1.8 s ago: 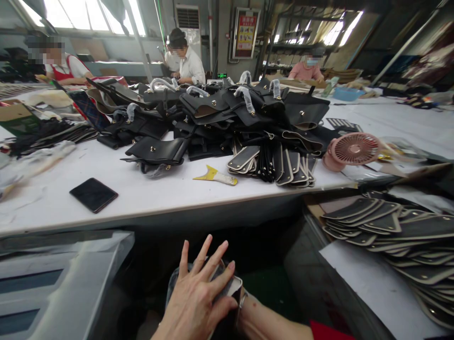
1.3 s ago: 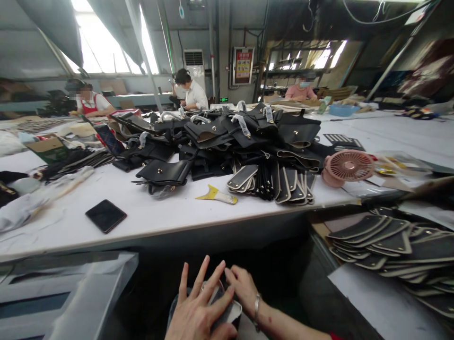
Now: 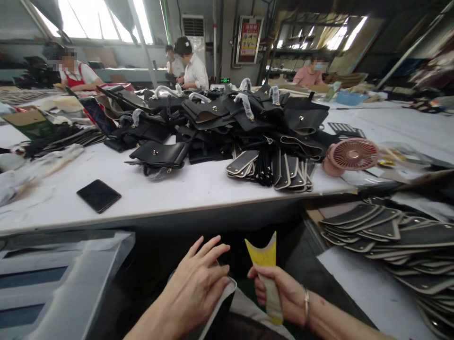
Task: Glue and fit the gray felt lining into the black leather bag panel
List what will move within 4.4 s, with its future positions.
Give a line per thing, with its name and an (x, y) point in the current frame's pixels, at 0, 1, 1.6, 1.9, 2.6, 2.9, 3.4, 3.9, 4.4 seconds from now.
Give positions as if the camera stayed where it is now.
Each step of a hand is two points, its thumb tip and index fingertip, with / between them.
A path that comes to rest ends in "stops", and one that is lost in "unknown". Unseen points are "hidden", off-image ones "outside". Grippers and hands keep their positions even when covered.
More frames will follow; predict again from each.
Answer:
yellow scraper tool: (267, 271) hidden (262, 286) (244, 301) (241, 300) (238, 300) (231, 297) (215, 300) (222, 330)
black leather bag with gray felt base: (213, 312) (203, 303) (202, 309) (205, 305) (205, 301) (204, 301) (202, 299) (197, 306) (195, 318)
left hand: (224, 278)/(232, 276) (224, 272)/(234, 281) (226, 276)/(233, 276) (227, 274)/(235, 262) (228, 272)/(238, 255) (228, 272)/(238, 256) (226, 269)/(236, 256) (226, 276)/(236, 256) (210, 258)/(216, 247)

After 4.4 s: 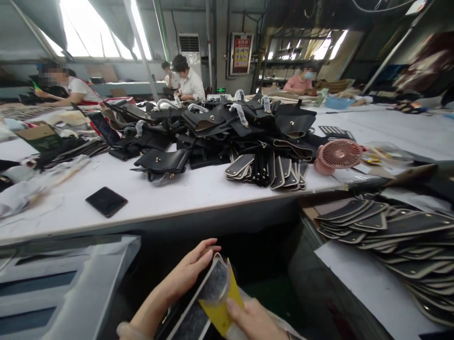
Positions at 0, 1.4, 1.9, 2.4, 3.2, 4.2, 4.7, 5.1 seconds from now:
yellow scraper tool: (227, 310) hidden (221, 246) (231, 244) (226, 246) (232, 267) (226, 249) (224, 248)
black leather bag with gray felt base: (202, 304) (213, 287) (210, 295) (209, 297) (207, 299) (198, 326) outside outside
left hand: (214, 250)/(219, 242) (215, 253)/(224, 267) (213, 254)/(219, 275) (210, 258)/(204, 242) (212, 257)/(215, 247) (213, 264)/(219, 266) outside unknown

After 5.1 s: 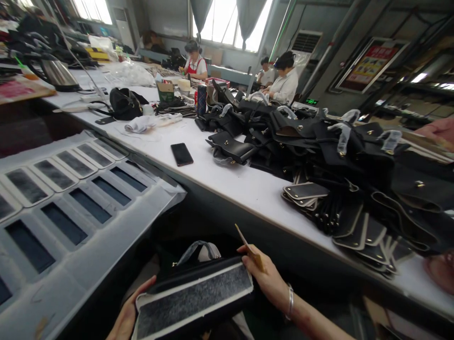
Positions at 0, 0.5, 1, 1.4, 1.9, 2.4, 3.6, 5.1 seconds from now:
yellow scraper tool: (255, 257) (261, 261) (236, 258) (216, 255) (155, 275) (148, 278) (157, 279) (149, 273)
black leather bag with gray felt base: (195, 300) (197, 300) (201, 301) (190, 303) (172, 307) (175, 304) (174, 307) (178, 306)

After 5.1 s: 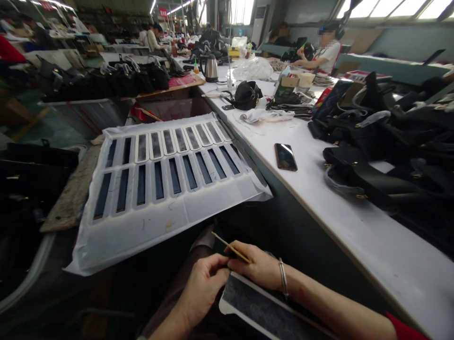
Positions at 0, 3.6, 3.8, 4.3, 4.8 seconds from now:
yellow scraper tool: (240, 253) hidden (238, 326) outside (438, 283)
black leather bag with gray felt base: (264, 312) (297, 322) (301, 327) (299, 334) (293, 331)
left hand: (234, 269)/(241, 265) (258, 260)/(261, 273) (267, 273)/(267, 251) (269, 263)/(261, 232) (222, 286)/(229, 260)

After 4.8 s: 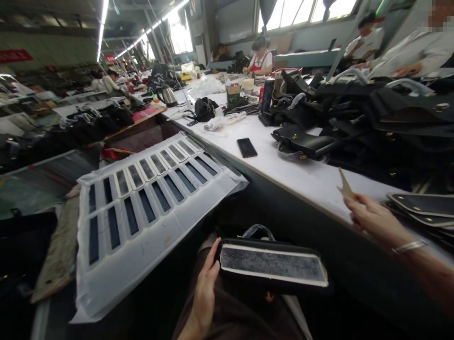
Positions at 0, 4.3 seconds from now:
black leather bag with gray felt base: (273, 265) (267, 283)
left hand: (216, 258)/(219, 240) (230, 248)/(224, 257)
right hand: (344, 194)/(341, 199) (331, 261)/(326, 278)

